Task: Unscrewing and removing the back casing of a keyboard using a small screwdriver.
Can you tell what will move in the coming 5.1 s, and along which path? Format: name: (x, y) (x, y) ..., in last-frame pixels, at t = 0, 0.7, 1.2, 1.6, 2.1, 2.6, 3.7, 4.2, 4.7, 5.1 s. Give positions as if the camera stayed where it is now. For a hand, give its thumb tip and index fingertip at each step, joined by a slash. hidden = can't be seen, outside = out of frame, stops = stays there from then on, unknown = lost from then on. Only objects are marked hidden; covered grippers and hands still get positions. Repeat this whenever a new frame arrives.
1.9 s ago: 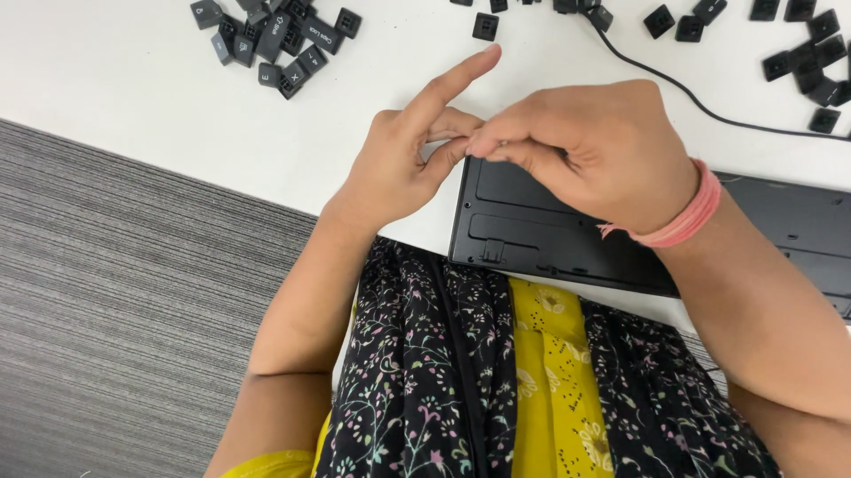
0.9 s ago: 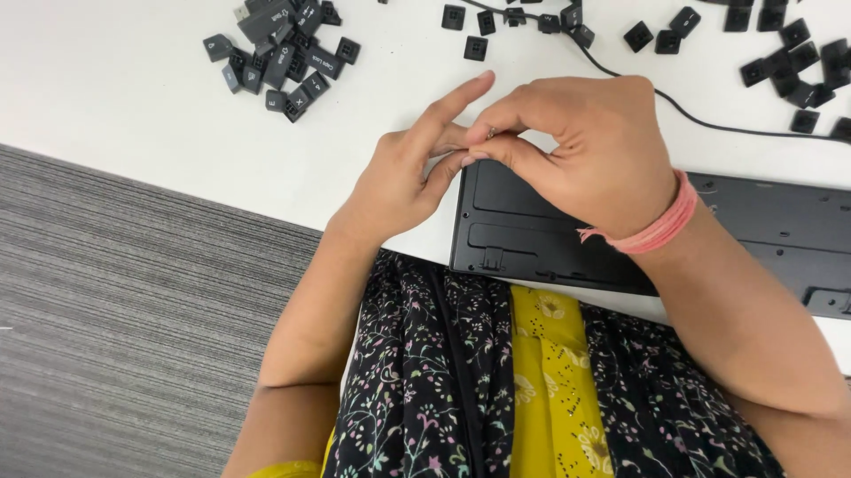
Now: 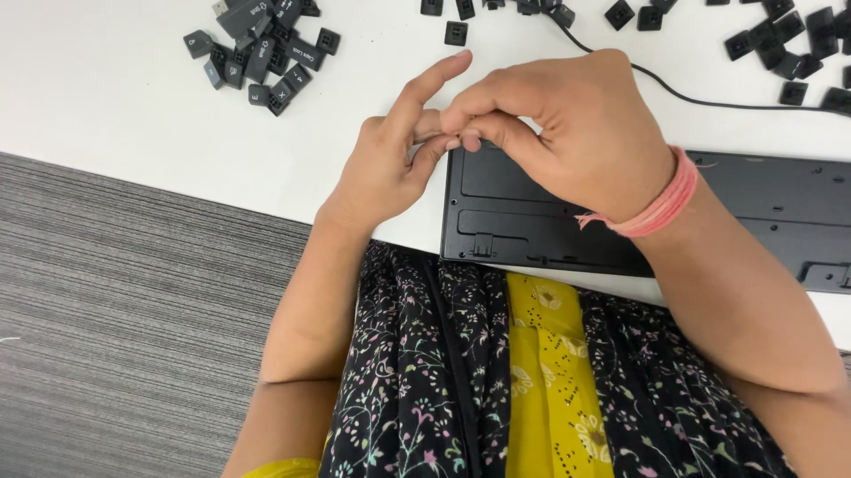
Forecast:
black keyboard without keycaps: (665, 215) (668, 213) (659, 211) (653, 213) (654, 210) (648, 208) (646, 212) (647, 207) (653, 208) (659, 209)
small metal screwdriver: (471, 118) (464, 119) (462, 120) (466, 113) (466, 110) (463, 103) (460, 111) (466, 101) (469, 109) (471, 113)
left hand: (457, 139)/(456, 57) (464, 139)/(411, 30) (468, 143)/(408, 25) (469, 139)/(405, 22) (465, 136)/(418, 24) (458, 135)/(416, 32) (459, 139)/(427, 46) (469, 139)/(447, 40) (465, 145)/(462, 70) (466, 165)/(454, 98)
right hand: (464, 128)/(449, 119) (457, 134)/(470, 110) (449, 127)/(480, 113) (457, 121)/(464, 109) (467, 116)/(461, 109) (442, 116)/(478, 103) (454, 123)/(450, 113) (450, 111)/(477, 100) (452, 120)/(447, 117) (444, 127)/(464, 116)

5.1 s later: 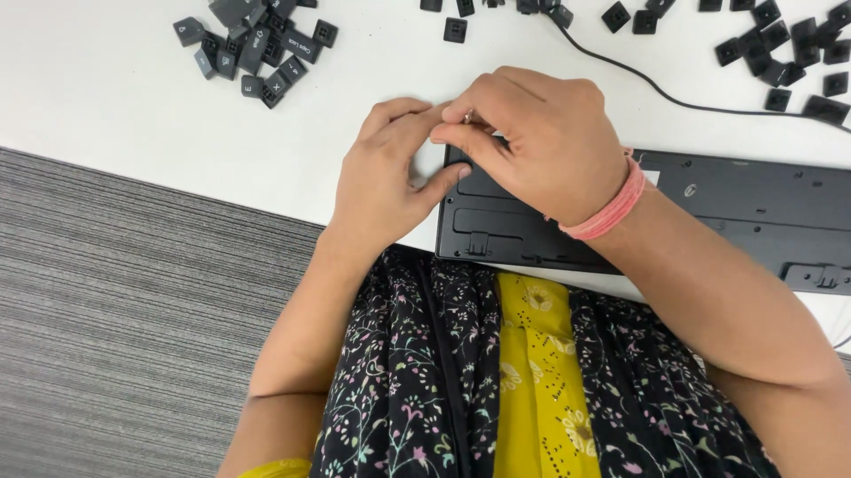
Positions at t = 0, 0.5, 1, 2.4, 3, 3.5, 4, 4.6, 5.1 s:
black keyboard without keycaps: (652, 212) (652, 214) (657, 208) (653, 255) (643, 278) (687, 256) (659, 222) (689, 202) (542, 176)
small metal screwdriver: (468, 118) (556, 122) (696, 206) (651, 284) (639, 345) (789, 333) outside (788, 350) hidden
left hand: (463, 169)/(451, 103) (465, 172)/(460, 129) (474, 181)/(447, 113) (452, 255)/(461, 153) (465, 279)/(466, 198) (451, 256)/(472, 256) (418, 184)/(449, 181) (372, 177)/(359, 175) (285, 155)/(266, 168)
right hand: (442, 132)/(462, 121) (485, 142)/(544, 123) (690, 200)/(709, 200) (761, 311)/(730, 289) (699, 416)/(696, 399) unknown

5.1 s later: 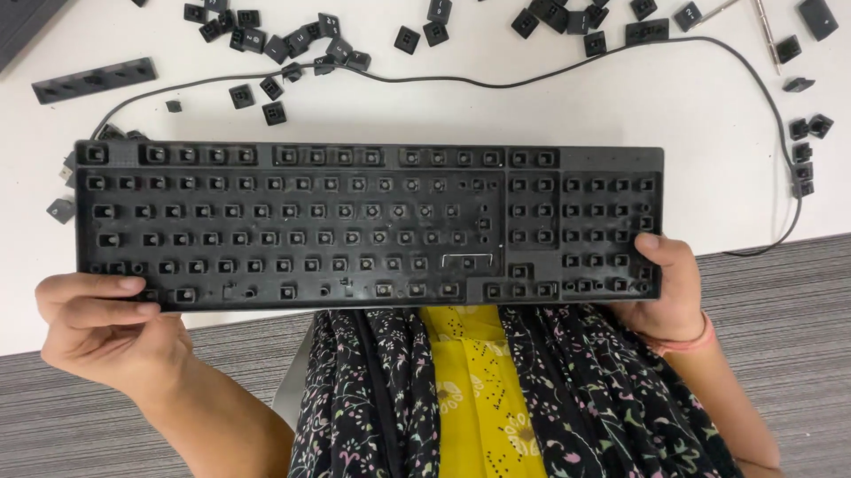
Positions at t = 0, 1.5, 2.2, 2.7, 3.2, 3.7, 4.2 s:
black keyboard without keycaps: (375, 226) (463, 222) (391, 237) (486, 188) (500, 184) stops
left hand: (167, 289)/(149, 310) (292, 286)/(295, 286) (296, 291)/(230, 237) (310, 295)/(220, 226) (250, 287)/(238, 272) (245, 285)/(229, 281) (284, 307)/(278, 302)
right hand: (637, 232)/(592, 218) (639, 79)/(656, 81) (605, 279)/(630, 176) (666, 220)/(673, 167) (707, 222)/(718, 217) (685, 234)/(707, 193) (646, 284)/(639, 252)

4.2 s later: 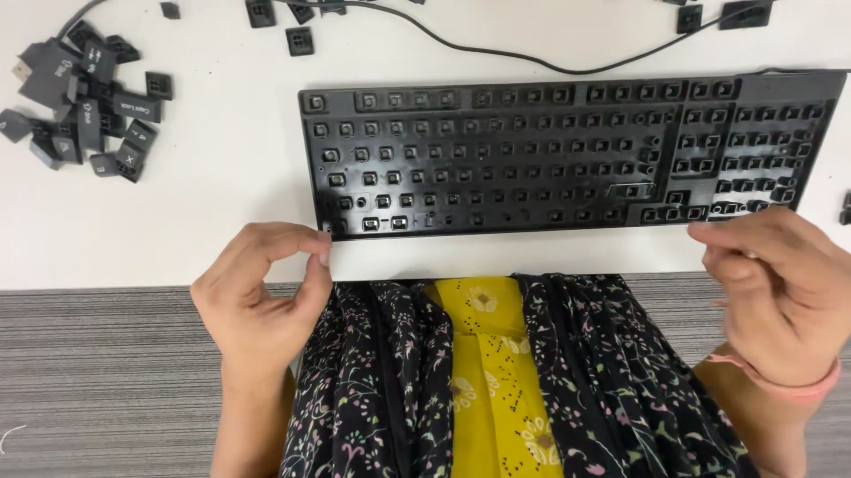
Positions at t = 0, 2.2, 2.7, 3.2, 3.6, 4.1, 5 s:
black keyboard without keycaps: (565, 155) (530, 154) (555, 188) (529, 196) stops
small metal screwdriver: hidden hidden hidden hidden (522, 273) (527, 281) (469, 134)
left hand: (322, 246)/(318, 240) (301, 144)/(271, 185) (333, 214)/(303, 223) (345, 234)/(359, 237) (452, 274)/(437, 209) (464, 282)/(443, 241) (395, 242)/(286, 133)

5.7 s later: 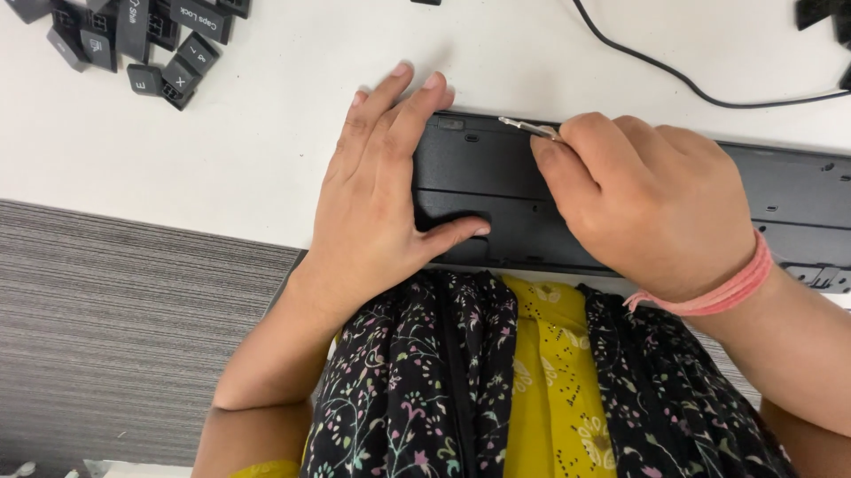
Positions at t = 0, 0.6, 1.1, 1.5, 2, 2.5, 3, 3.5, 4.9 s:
black keyboard without keycaps: (652, 206) (649, 203) (647, 197) (642, 197) (641, 196) (639, 196) (639, 195) (631, 188) (640, 178)
small metal screwdriver: (545, 131) (593, 67) (687, 100) (620, 155) (593, 146) (595, 143) (584, 133) hidden hidden
left hand: (484, 227)/(431, 88) (496, 217)/(378, 76) (494, 215)/(386, 74) (497, 217)/(393, 78) (496, 213)/(400, 70) (500, 213)/(398, 70) (500, 213)/(407, 72) (490, 206)/(437, 90) (493, 197)/(450, 85)
right hand: (562, 148)/(556, 137) (565, 136)/(570, 120) (683, 137)/(685, 83) (631, 169)/(630, 150) (619, 164)/(607, 150) (624, 159)/(618, 153) (629, 150)/(610, 129) (618, 126)/(622, 121) (626, 106)/(637, 96)

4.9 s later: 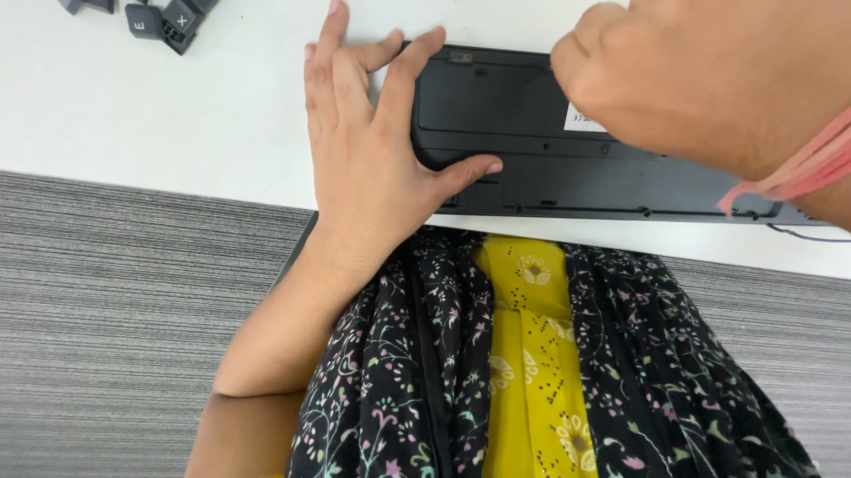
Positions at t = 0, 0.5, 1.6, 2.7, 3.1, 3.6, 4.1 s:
right hand: (631, 60)/(644, 48) (629, 42)/(622, 29) (631, 50)/(603, 28) (633, 68)/(614, 43) (670, 88)/(683, 87) unknown

